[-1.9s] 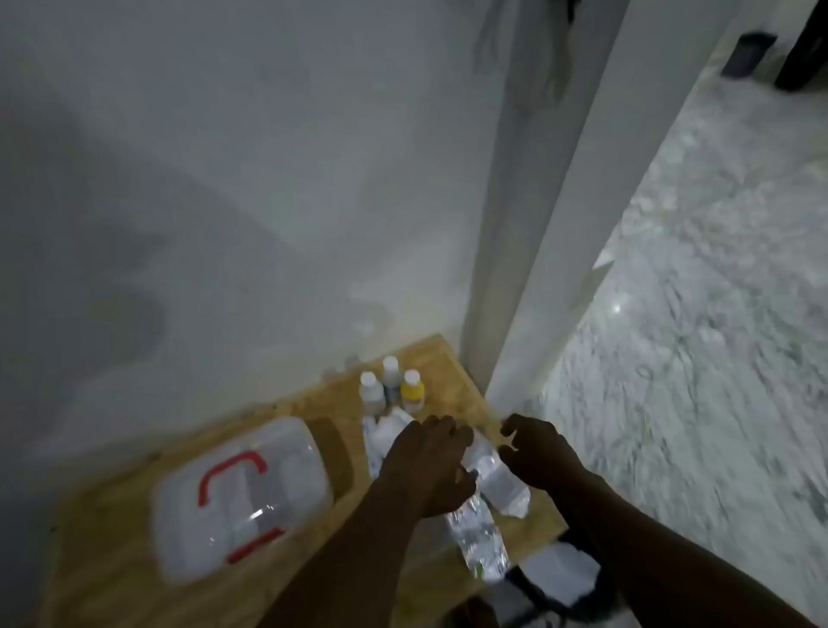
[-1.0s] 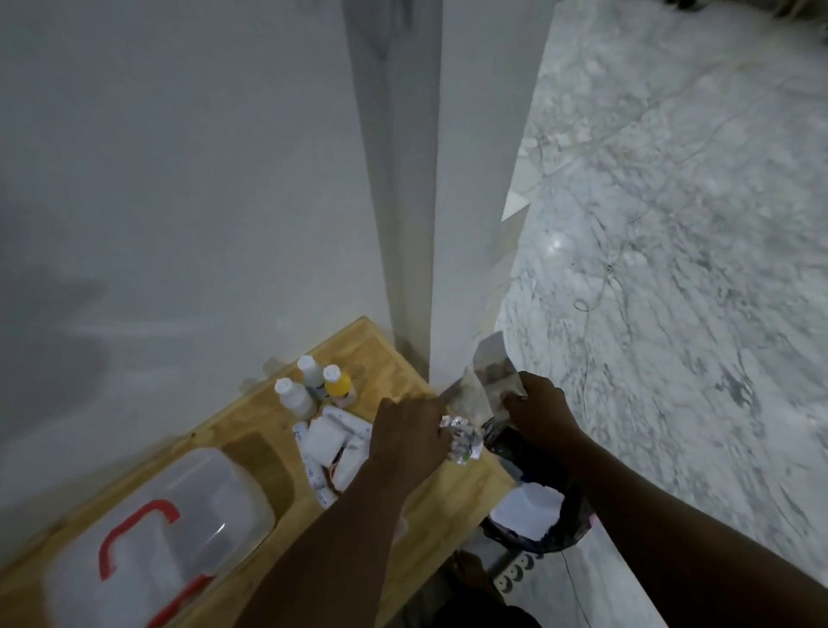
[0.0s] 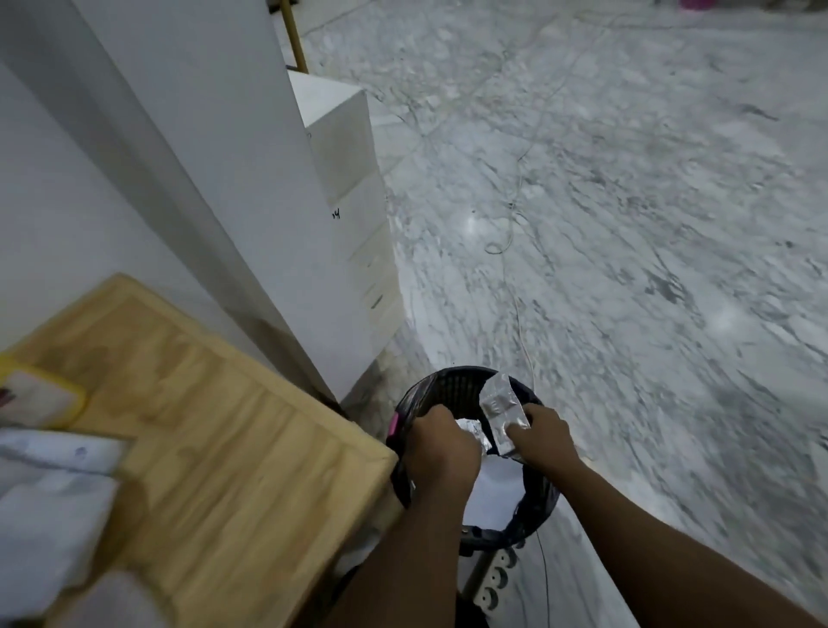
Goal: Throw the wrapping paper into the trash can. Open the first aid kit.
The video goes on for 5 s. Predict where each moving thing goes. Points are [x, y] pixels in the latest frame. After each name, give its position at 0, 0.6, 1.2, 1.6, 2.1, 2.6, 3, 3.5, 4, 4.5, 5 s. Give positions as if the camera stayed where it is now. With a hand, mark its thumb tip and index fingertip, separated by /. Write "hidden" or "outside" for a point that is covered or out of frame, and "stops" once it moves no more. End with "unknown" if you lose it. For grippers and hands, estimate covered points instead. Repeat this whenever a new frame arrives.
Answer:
crinkled silver foil wrapper: [474, 435] [473, 479] [453, 525] [453, 525] hidden hidden hidden hidden hidden hidden hidden
flat silvery wrapper: [503, 410] [502, 470] [476, 489] [476, 489] hidden hidden hidden hidden hidden hidden hidden
left hand: [451, 435]/[453, 434] [472, 477]/[461, 476] [484, 465]/[470, 454] [408, 507]/[409, 498] unknown
right hand: [514, 431]/[529, 436] [502, 485]/[506, 491] [490, 427]/[488, 433] [400, 396]/[388, 404] outside outside outside outside outside outside outside

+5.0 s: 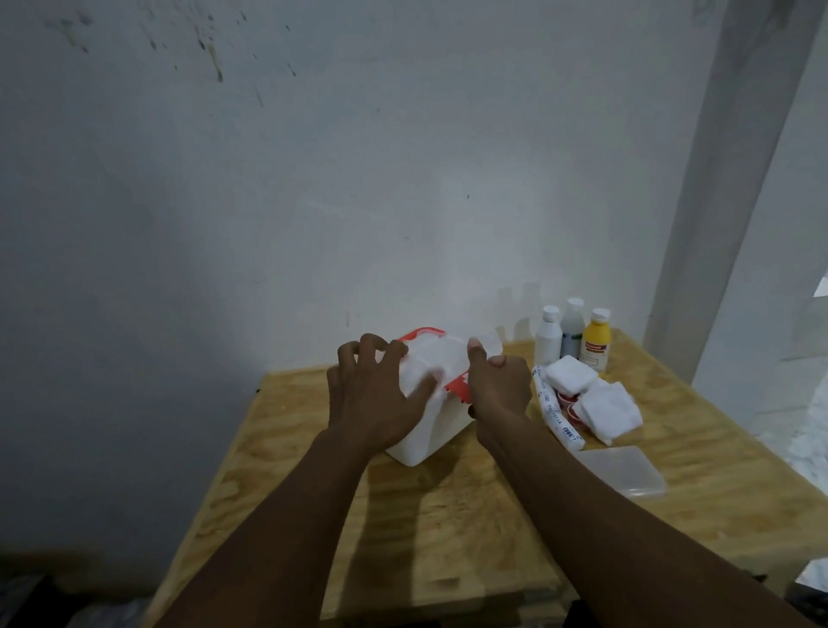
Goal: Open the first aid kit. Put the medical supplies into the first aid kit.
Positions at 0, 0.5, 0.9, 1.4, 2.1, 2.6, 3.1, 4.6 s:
white first aid box with clear lid and red handle: [433, 399] [440, 404] [448, 411] [452, 424] [452, 430] [451, 431] [449, 430] [441, 433]
flat translucent plastic case: [620, 471] [620, 471] [620, 471] [620, 471] [620, 471] [614, 482] [598, 384] hidden
left hand: [439, 374]/[404, 344] [389, 294]/[380, 317] [330, 263]/[362, 318] [366, 352]/[371, 378] [380, 377]/[372, 397] [368, 395]/[365, 399] [370, 388]/[390, 402] [369, 388]/[388, 403]
right hand: [475, 337]/[481, 361] [483, 311]/[498, 291] [461, 276]/[467, 266] [462, 334]/[479, 342] [534, 346]/[528, 354] [560, 490]/[564, 453] [547, 354]/[576, 331] [437, 334]/[439, 398]

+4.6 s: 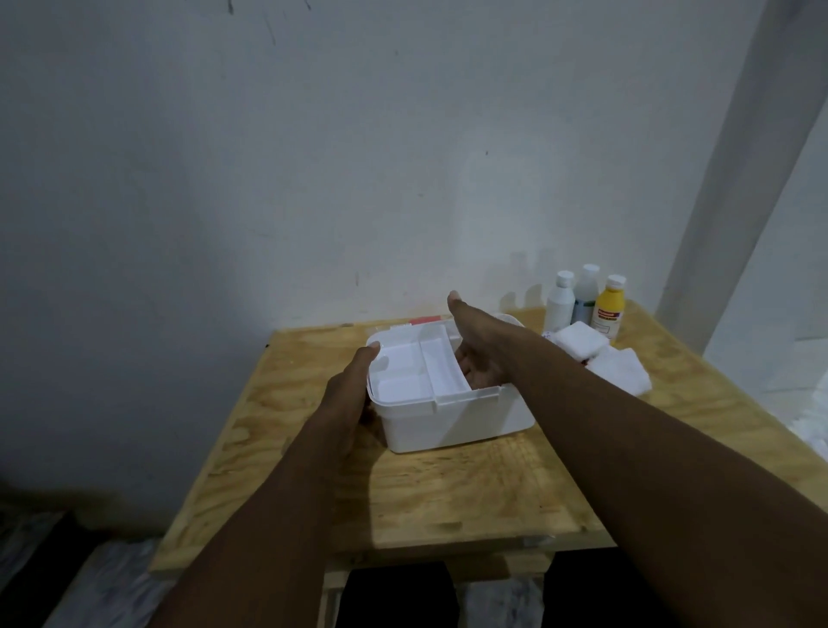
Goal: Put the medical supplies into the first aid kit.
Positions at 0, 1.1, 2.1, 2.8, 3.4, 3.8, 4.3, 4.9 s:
short wrapped bandage roll: hidden hidden [442, 299] [427, 372] stops
red and white tape roll: hidden hidden [579, 364] [579, 364] [579, 364] [582, 355] [585, 345] [588, 333]
red and white tape roll: [589, 376] [589, 376] [589, 376] [589, 376] [589, 376] [595, 367] [604, 356] [614, 342]
left hand: [379, 342]/[396, 359] [373, 339]/[373, 355] [363, 339]/[365, 358] [364, 334]/[367, 362] [532, 301]/[539, 292] [582, 362]/[577, 350] [581, 362]/[579, 352] [594, 328]/[579, 331]
right hand: [448, 293]/[447, 358] [518, 351]/[526, 349] [435, 316]/[442, 296] [434, 329]/[435, 323] [587, 372]/[583, 362] [602, 380]/[602, 376] [609, 380]/[604, 369] [612, 339]/[617, 352]

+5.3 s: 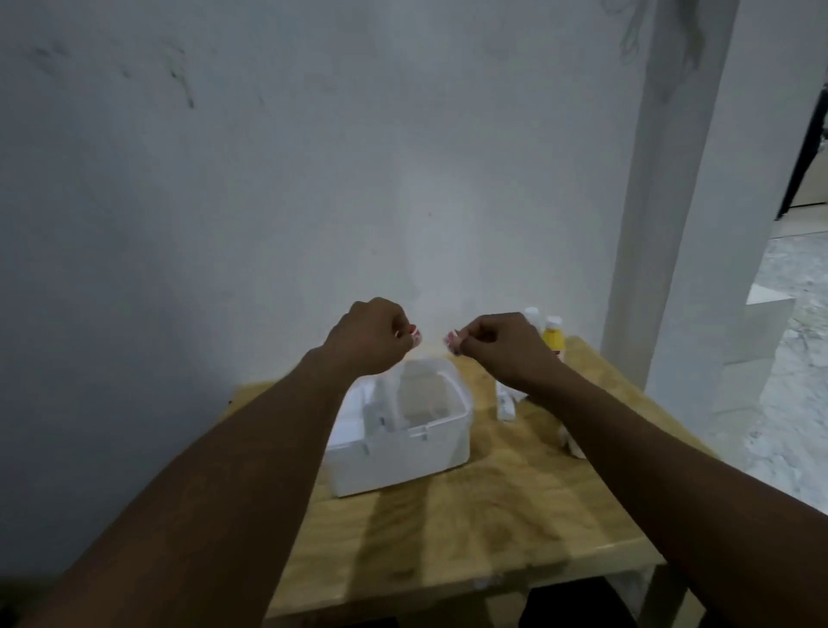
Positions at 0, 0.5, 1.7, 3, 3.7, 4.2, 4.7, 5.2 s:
red and white tape roll: [414, 337] [341, 373] [374, 380] [383, 383] stops
red and white tape roll: [453, 341] [361, 392] [371, 398] [384, 398] stops
white folded gauze pad: [528, 376] [528, 376] [528, 376] [536, 388] [486, 332] [349, 355] [330, 378] [340, 387]
white folded gauze pad: [588, 432] [588, 432] [588, 432] [585, 439] [565, 361] [388, 382] [331, 426] [333, 426]
left hand: [420, 334]/[405, 338] [348, 372]/[339, 374] [376, 381]/[376, 374] [526, 396]/[521, 372] [484, 345]/[474, 325] [338, 351]/[340, 346] [320, 380]/[323, 360] [335, 380]/[335, 373]
right hand: [451, 337]/[456, 348] [360, 389]/[370, 392] [382, 398]/[371, 397] [582, 442]/[570, 428] [571, 358]/[555, 358] [399, 373]/[391, 365] [340, 412]/[343, 413] [354, 405]/[341, 404]

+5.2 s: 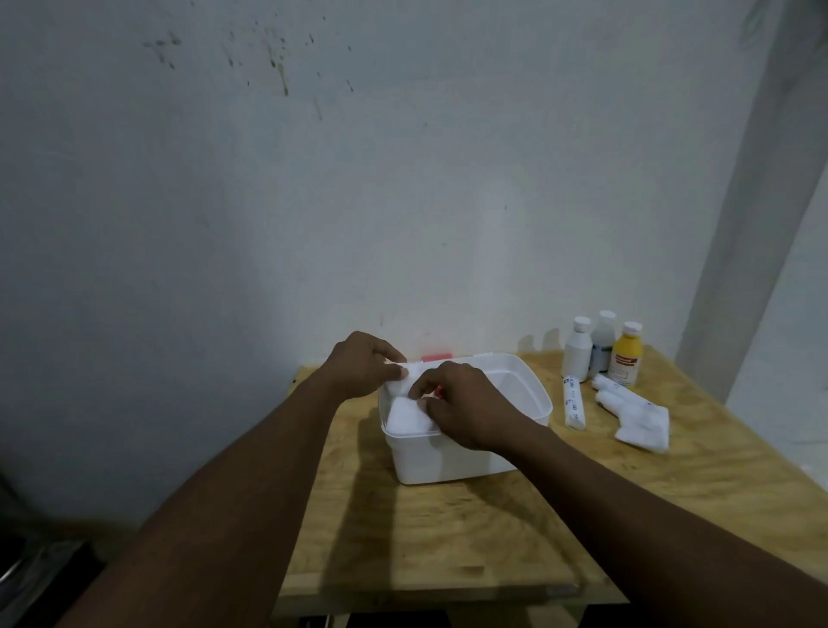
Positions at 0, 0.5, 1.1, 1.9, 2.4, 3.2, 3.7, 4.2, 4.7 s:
white folded gauze pad: [406, 377] [412, 382] [428, 383] [440, 382] [427, 377] stops
white folded gauze pad: [409, 414] [409, 417] [437, 416] [437, 416] [437, 416] hidden hidden hidden hidden
loose white gauze pad: [643, 429] [643, 429] [643, 429] [632, 420] [568, 335] [423, 402] [420, 406] [425, 400] [425, 400]
left hand: [404, 369]/[403, 362] [408, 377]/[407, 379] [419, 375]/[418, 373] [431, 371]/[430, 370] [399, 366]/[414, 359] [409, 385]/[414, 388] [396, 380]/[409, 393] [389, 358]/[394, 380] [554, 352]/[553, 349]
right hand: [426, 396]/[412, 394] [430, 405]/[415, 406] [471, 408]/[454, 399] [631, 430]/[649, 405] [569, 329]/[577, 311] [430, 403]/[430, 408] [425, 418]/[431, 423] [473, 379]/[458, 367] [636, 383]/[630, 373]

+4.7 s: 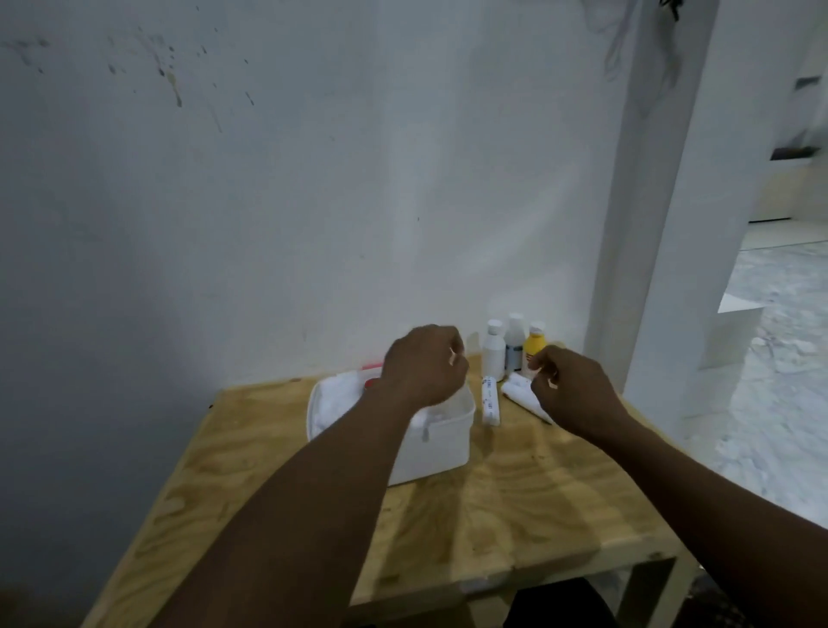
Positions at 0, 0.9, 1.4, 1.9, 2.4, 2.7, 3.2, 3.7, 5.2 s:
long wrapped bandage roll: [490, 400] hidden hidden [417, 373] [411, 421] [405, 420] [406, 417] stops
long wrapped bandage roll: [524, 400] [551, 420] [562, 387] [452, 360] [440, 410] [427, 417] stops
left hand: [461, 355]/[462, 353] [517, 423]/[504, 404] [530, 367]/[512, 348] [425, 355]/[414, 343] [424, 421]/[413, 405] [407, 400]/[416, 407] [407, 387]/[417, 393] [405, 393]/[418, 397] [413, 393]/[423, 388]
right hand: [536, 378]/[531, 370] [548, 428]/[548, 414] [563, 391]/[562, 382] [456, 355]/[460, 333] [441, 407]/[439, 401] [431, 412]/[427, 401] [440, 406]/[430, 391] [430, 409]/[426, 401] [437, 394]/[431, 393]

